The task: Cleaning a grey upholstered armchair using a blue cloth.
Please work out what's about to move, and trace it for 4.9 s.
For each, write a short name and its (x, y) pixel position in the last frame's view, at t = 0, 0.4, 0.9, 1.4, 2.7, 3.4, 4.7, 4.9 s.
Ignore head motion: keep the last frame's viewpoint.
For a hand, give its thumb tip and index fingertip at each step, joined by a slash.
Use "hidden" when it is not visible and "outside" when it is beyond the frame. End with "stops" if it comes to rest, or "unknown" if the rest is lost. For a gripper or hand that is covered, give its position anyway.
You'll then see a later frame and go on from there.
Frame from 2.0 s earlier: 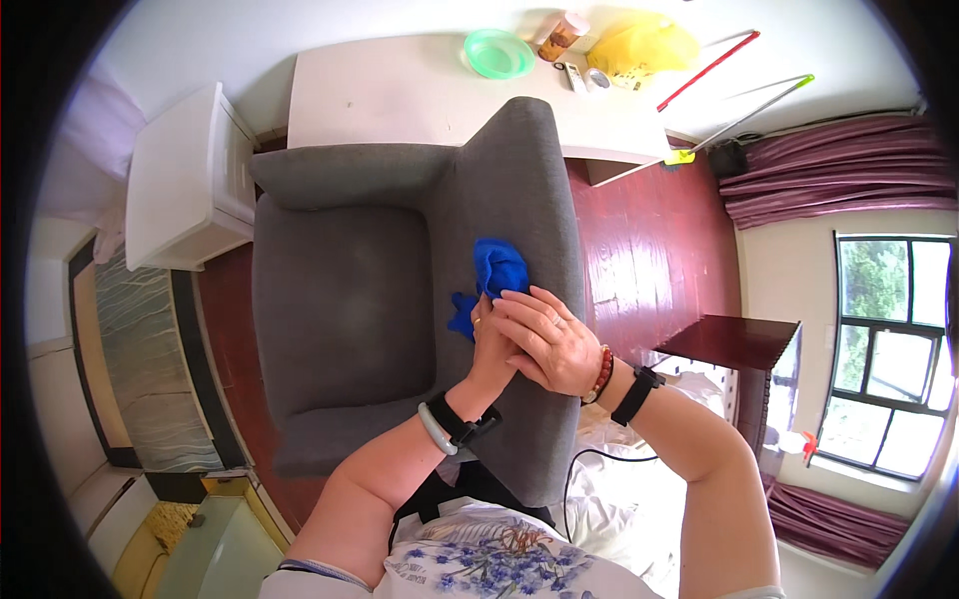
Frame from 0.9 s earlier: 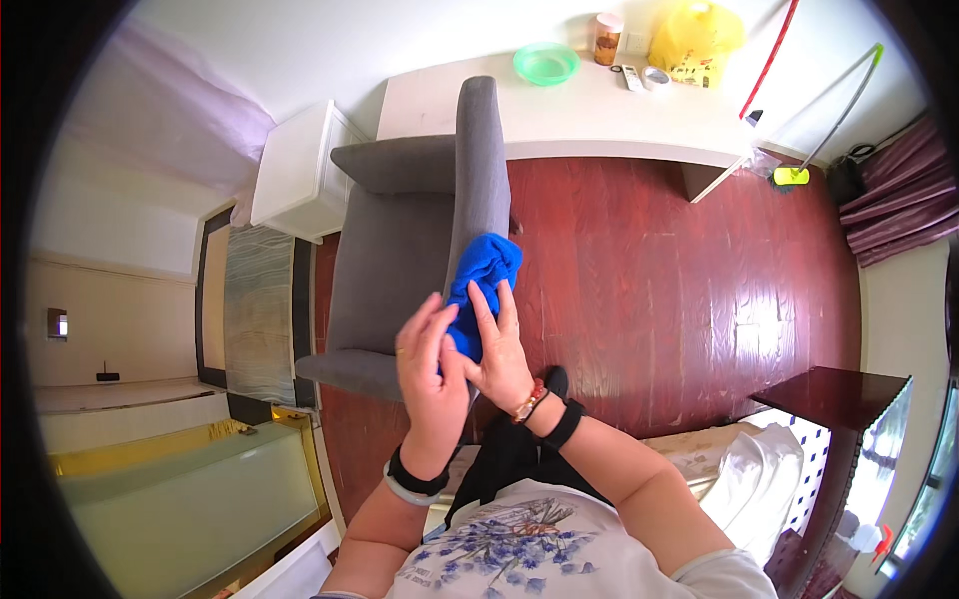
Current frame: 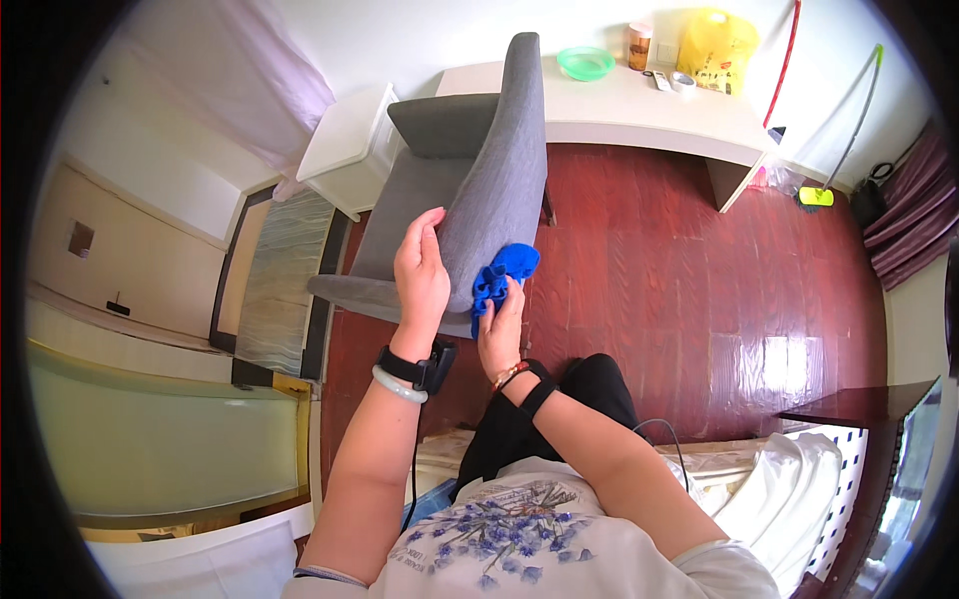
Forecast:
blue cloth: (502, 277) (499, 271) (489, 265) (507, 303) (508, 250) (529, 243) (531, 215) (533, 223)
left hand: (433, 226)/(443, 211) (426, 221)/(439, 212) (418, 225)/(430, 216) (409, 241)/(421, 225) (411, 234)/(421, 221) (480, 258)/(501, 218) (471, 299)/(447, 224) (461, 309)/(443, 236)
right hand: (492, 301)/(513, 275) (486, 299)/(509, 261) (473, 314)/(495, 268) (501, 320)/(516, 297) (496, 280)/(516, 247) (517, 261)/(531, 239) (516, 245)/(537, 215) (514, 254)/(537, 224)

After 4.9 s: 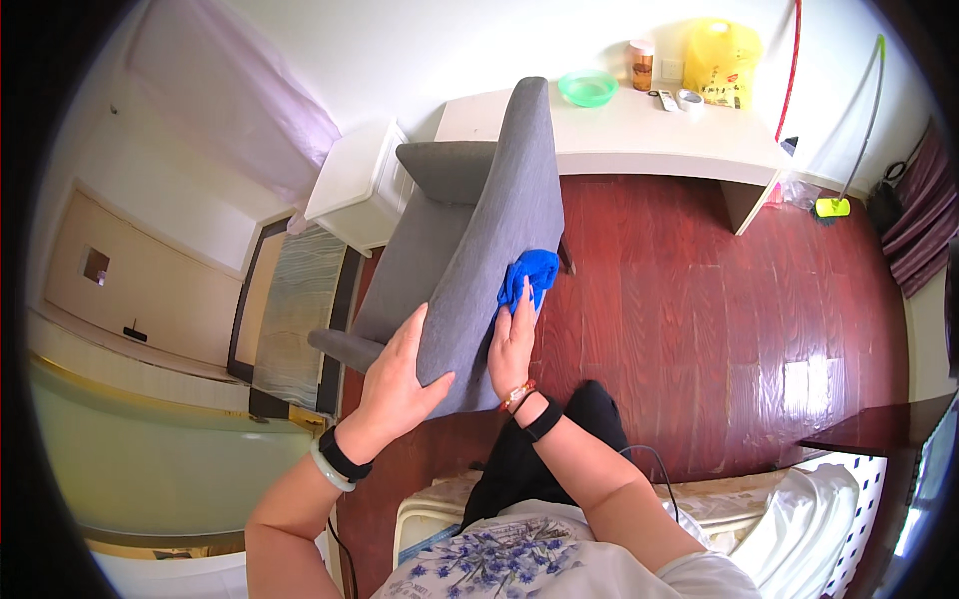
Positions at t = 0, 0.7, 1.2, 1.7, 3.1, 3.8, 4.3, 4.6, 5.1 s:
blue cloth: (527, 277) (553, 212) (533, 179) (542, 313) (486, 401) (532, 328) (518, 356) (542, 302) (500, 410)
left hand: (450, 376)/(427, 304) (464, 347)/(477, 307) (455, 361)/(472, 331) (471, 399)/(480, 380) (455, 401)/(469, 382) (454, 406)/(470, 389) (444, 412)/(459, 395) (452, 408)/(467, 391) (449, 414)/(461, 397)
right hand: (510, 311)/(532, 278) (537, 239)/(553, 211) (526, 219)/(539, 187) (533, 318)/(545, 314) (493, 383)/(483, 388) (524, 330)/(534, 323) (511, 351)/(520, 349) (536, 306)/(544, 301) (514, 392)/(502, 403)

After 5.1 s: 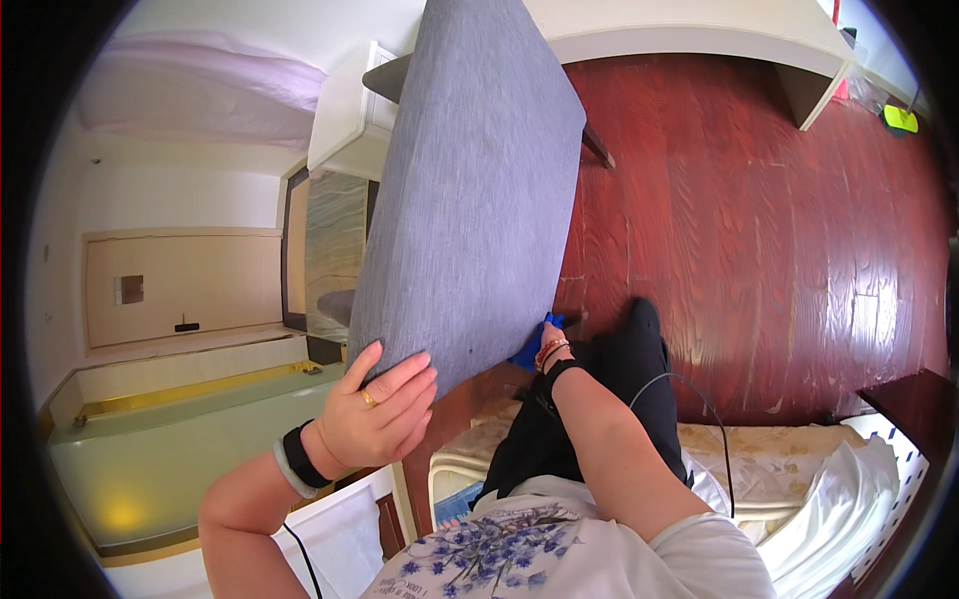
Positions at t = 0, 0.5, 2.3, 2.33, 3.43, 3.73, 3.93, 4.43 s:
blue cloth: (539, 337) (611, 194) (519, 96) (506, 80) (537, 53) outside outside (572, 122)
left hand: (421, 411)/(432, 392) (454, 405)/(462, 388) (444, 88)/(435, 38) (445, 88)/(436, 38) (447, 96)/(455, 46) (455, 106)/(472, 61) (453, 105)/(474, 60) (459, 99)/(479, 58)
right hand: (553, 316)/(542, 327) (604, 193)/(611, 184) (516, 131)/(525, 99) (506, 120)/(514, 85) (529, 71)/(537, 51) outside outside (572, 120)/(576, 116)

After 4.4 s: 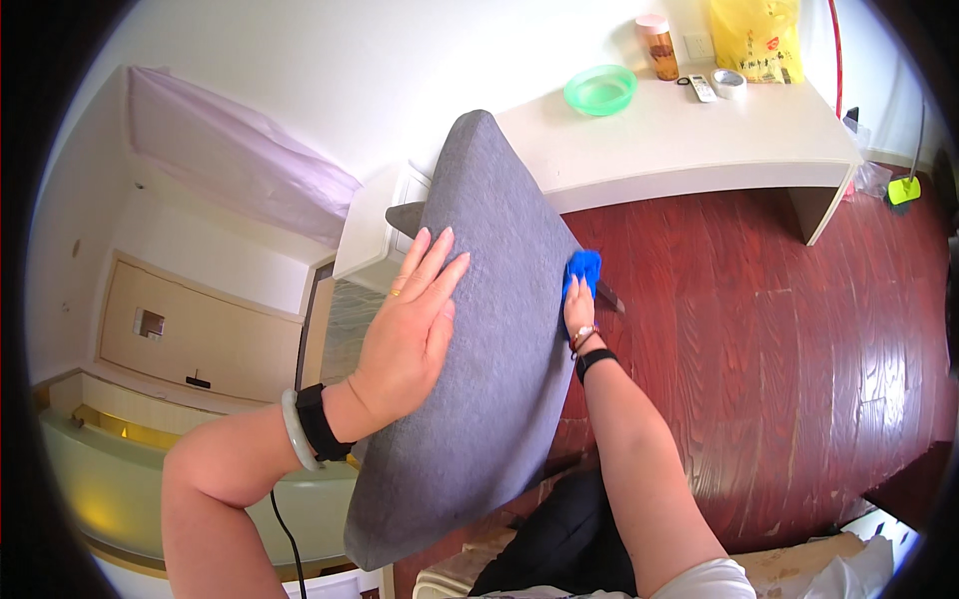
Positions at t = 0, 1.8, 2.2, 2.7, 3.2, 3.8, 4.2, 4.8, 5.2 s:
blue cloth: (581, 274) (540, 221) (578, 284) (575, 373) (574, 272) (571, 234) (584, 309) (582, 285) (543, 186)
right hand: (581, 273)/(586, 266) (524, 255)/(539, 226) (569, 293)/(581, 280) (571, 368)/(580, 370) (561, 279)/(575, 265) (560, 238)/(573, 227) (577, 308)/(589, 302) (572, 283)/(584, 273) (537, 204)/(544, 184)

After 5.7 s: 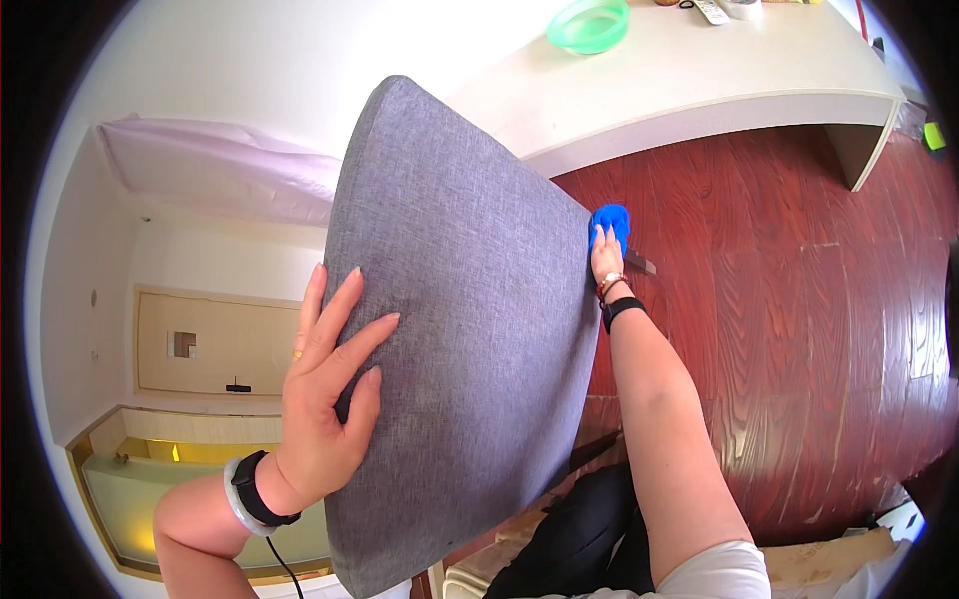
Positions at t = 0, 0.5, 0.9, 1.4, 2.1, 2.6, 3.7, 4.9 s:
blue cloth: (608, 229) (601, 347) (587, 363) (467, 206) (445, 115) (469, 106) outside (764, 575)
grey upholstered armchair: (450, 326) (450, 326) (450, 326) (450, 326) (424, 356) (436, 382) (439, 462) (534, 414)
left hand: (363, 375)/(393, 326) (378, 359)/(404, 316) (403, 342)/(418, 299) (443, 320)/(383, 245) (449, 549)/(373, 502) (445, 581)/(391, 549) (404, 581)/(364, 548) (339, 479)/(345, 473)
right hand: (600, 224)/(612, 221) (596, 341)/(607, 337) (577, 353)/(595, 347) (457, 254)/(474, 197) (430, 107)/(447, 93) (458, 111)/(490, 98) outside (756, 583)/(792, 566)

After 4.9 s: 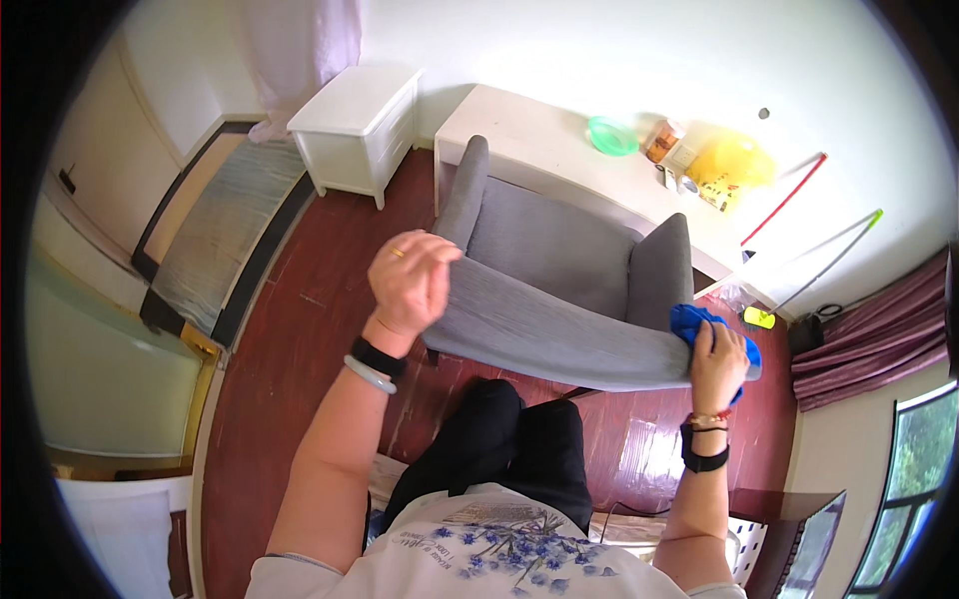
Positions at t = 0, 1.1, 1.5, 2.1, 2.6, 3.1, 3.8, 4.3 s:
blue cloth: (707, 332) (665, 347) (579, 387) (575, 370) (618, 347) (615, 291) (642, 252) (586, 359)
grey upholstered armchair: (562, 285) (519, 267) (498, 281) stops
left hand: (451, 255)/(458, 253) (421, 239)/(425, 256) (454, 282)/(454, 294) (546, 310)/(531, 328) (621, 364)/(610, 363) (616, 378)/(610, 373) (610, 400)/(602, 388) (612, 372)/(602, 369)
right hand: (711, 324)/(713, 332) (663, 369)/(682, 361) (562, 441)/(581, 407) (578, 399)/(582, 378) (609, 369)/(625, 354) (607, 310)/(615, 292) (626, 266)/(638, 252) (564, 383)/(583, 362)

